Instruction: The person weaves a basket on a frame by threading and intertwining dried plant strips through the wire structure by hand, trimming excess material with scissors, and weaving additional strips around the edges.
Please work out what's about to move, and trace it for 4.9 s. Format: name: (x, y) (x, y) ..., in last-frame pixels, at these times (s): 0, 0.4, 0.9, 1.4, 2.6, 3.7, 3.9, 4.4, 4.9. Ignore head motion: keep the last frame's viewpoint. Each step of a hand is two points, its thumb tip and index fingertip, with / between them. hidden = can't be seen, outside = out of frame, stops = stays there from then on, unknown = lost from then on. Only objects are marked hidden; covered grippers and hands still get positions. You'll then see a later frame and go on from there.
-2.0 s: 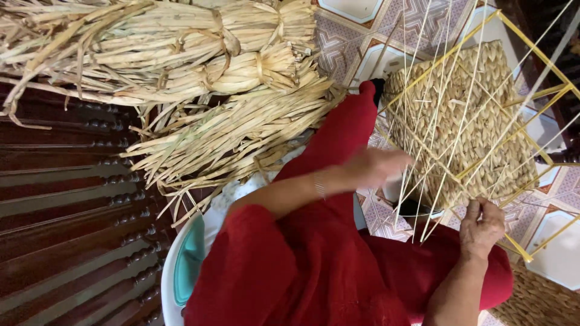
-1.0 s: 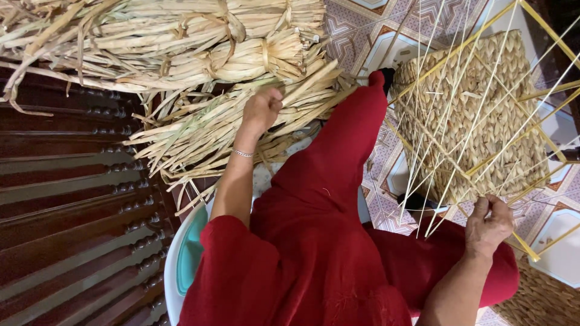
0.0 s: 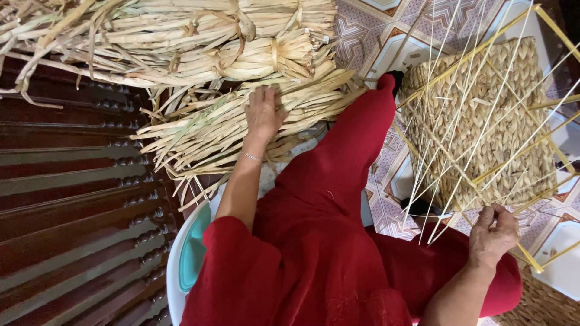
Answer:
yellow wire basket frame: (501, 129) (503, 127) (503, 127) (502, 126) (496, 132) (492, 138) (498, 135) (510, 131) (526, 128)
long dried plant strip: hidden hidden hidden hidden hidden (146, 59) (56, 35) (97, 8) (472, 239)
left hand: (284, 115)/(278, 102) (296, 139)/(289, 131) (277, 121)/(278, 117) (293, 128)/(285, 118) (257, 102)/(246, 92) (170, 63)/(189, 61) (117, 42)/(144, 35) outside (435, 287)/(438, 281)
right hand: (490, 210)/(490, 212) (490, 211)/(490, 212) (490, 211)/(491, 212) (490, 211)/(491, 211) (488, 210)/(488, 210) (487, 209)/(485, 211) (491, 208)/(490, 210) (498, 204)/(504, 202) (498, 203)/(495, 197)

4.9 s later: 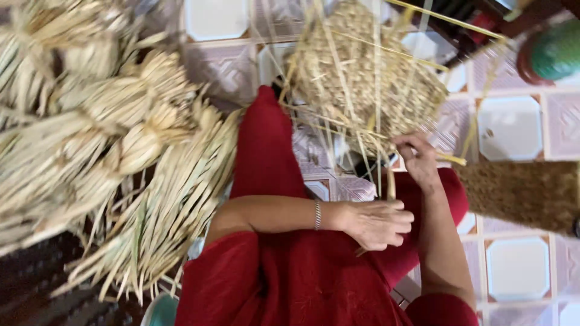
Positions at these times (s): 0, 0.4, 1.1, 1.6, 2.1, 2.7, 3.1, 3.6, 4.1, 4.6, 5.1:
yellow wire basket frame: (385, 77) (376, 65) (389, 67) (381, 70) (380, 73) (384, 71) (387, 71) (385, 74) (386, 72) stops
long dried plant strip: (391, 188) (408, 176) (419, 200) (383, 199) (361, 189) (370, 226) (395, 217) (370, 207) (369, 207) (367, 202) (460, 200)
left hand: (384, 246)/(383, 239) (394, 258)/(390, 249) (382, 133)/(381, 126) (384, 131)/(380, 132) (382, 132)/(379, 132) (384, 133)/(381, 133) (385, 131)/(381, 132) (385, 134)/(379, 133) (385, 133)/(381, 133) (384, 132)/(386, 128) (384, 137)/(385, 134)
right hand: (402, 146)/(397, 142) (378, 158)/(380, 149) (407, 135)/(406, 138) (404, 191)/(383, 188) (351, 158)/(345, 160) (389, 214)/(377, 214) (426, 214)/(423, 196) (385, 199)/(374, 191) (382, 185)/(373, 177) (379, 183)/(367, 181) (533, 185)/(496, 179)

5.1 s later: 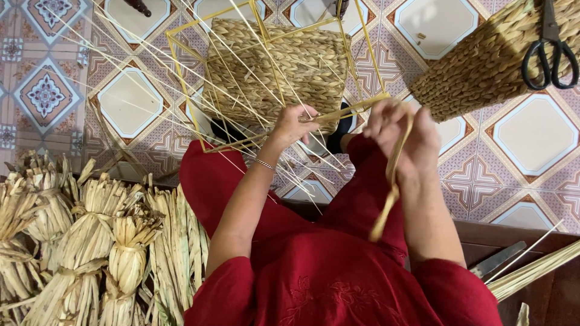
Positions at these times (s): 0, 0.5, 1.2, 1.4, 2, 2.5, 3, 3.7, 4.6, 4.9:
yellow wire basket frame: (275, 69) (265, 70) (267, 69) (268, 60) (262, 66) (267, 71) (272, 73) (273, 68) (300, 69) (300, 68)
long dried plant strip: (399, 145) (315, 48) (326, 127) (323, 123) (358, 44) (347, 91) (332, 133) (401, 185) (351, 215) (371, 194)
left hand: (314, 123)/(315, 120) (312, 117)/(311, 110) (311, 121)/(312, 113) (310, 118)/(310, 113) (312, 118)/(309, 115) (309, 122)/(318, 117) (301, 119)/(300, 111) (320, 117)/(327, 112) (326, 112)/(332, 108) (326, 112)/(332, 108)
right hand: (428, 109)/(396, 122) (323, 19)/(331, 24) (326, 134)/(327, 129) (328, 134)/(331, 138) (363, 15)/(348, 28) (387, 2)/(385, 35) (342, 144)/(349, 142) (470, 214)/(471, 214) (493, 298)/(498, 304) (500, 302)/(502, 306)

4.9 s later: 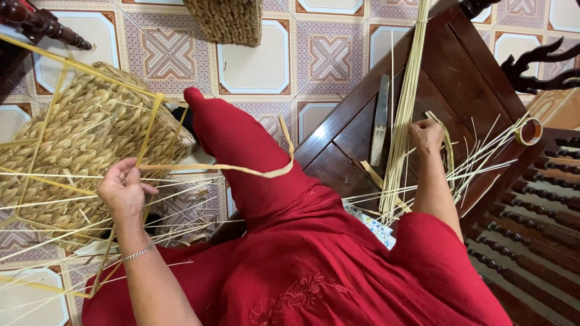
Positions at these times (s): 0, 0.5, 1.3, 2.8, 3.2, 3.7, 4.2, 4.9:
yellow wire basket frame: (59, 172) (59, 170) (56, 167) (25, 226) (45, 210) stops
long dried plant strip: (249, 171) (246, 165) (244, 163) (140, 192) (165, 180) (174, 184) (95, 143) (146, 176)
thin pale bamboo stick: hidden (410, 153) (418, 137) outside outside (61, 174) (53, 190) (62, 171)
left hand: (135, 168)/(137, 159) (136, 168)/(137, 160) (136, 168)/(138, 159) outside/(6, 255) outside (104, 177)/(111, 172) (117, 179)/(114, 180) (132, 181)/(132, 173)
right hand: (410, 125)/(415, 126) (413, 129)/(416, 128) (419, 149)/(419, 148) (151, 191)/(149, 184) (181, 179)/(194, 177) (129, 172)/(131, 181) (72, 123)/(71, 115) (146, 182)/(146, 176)

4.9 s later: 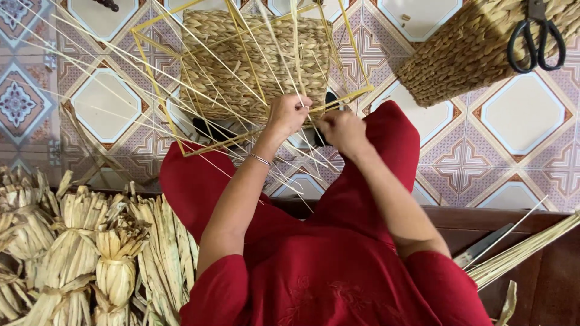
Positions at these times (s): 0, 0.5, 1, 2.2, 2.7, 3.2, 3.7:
long dried plant strip: (319, 116) (313, 120) (308, 115) (377, 75) (335, 79) (332, 125) (334, 45)
thin pale bamboo stick: (283, 59) (297, 55) (278, 61) (281, 59) (281, 57) (281, 55) hidden
left hand: (307, 108)/(311, 104) (303, 110)/(304, 115) (304, 112)/(309, 104) (312, 113)/(309, 105) (309, 109)/(312, 106) (307, 117)/(310, 92) (312, 115)/(315, 106)
right hand: (318, 120)/(321, 116) (318, 127)/(321, 122) (310, 130)/(314, 126) (392, 35)/(383, 50) (337, 30)/(350, 48) (341, 124)/(341, 136) (354, 14)/(326, 27)

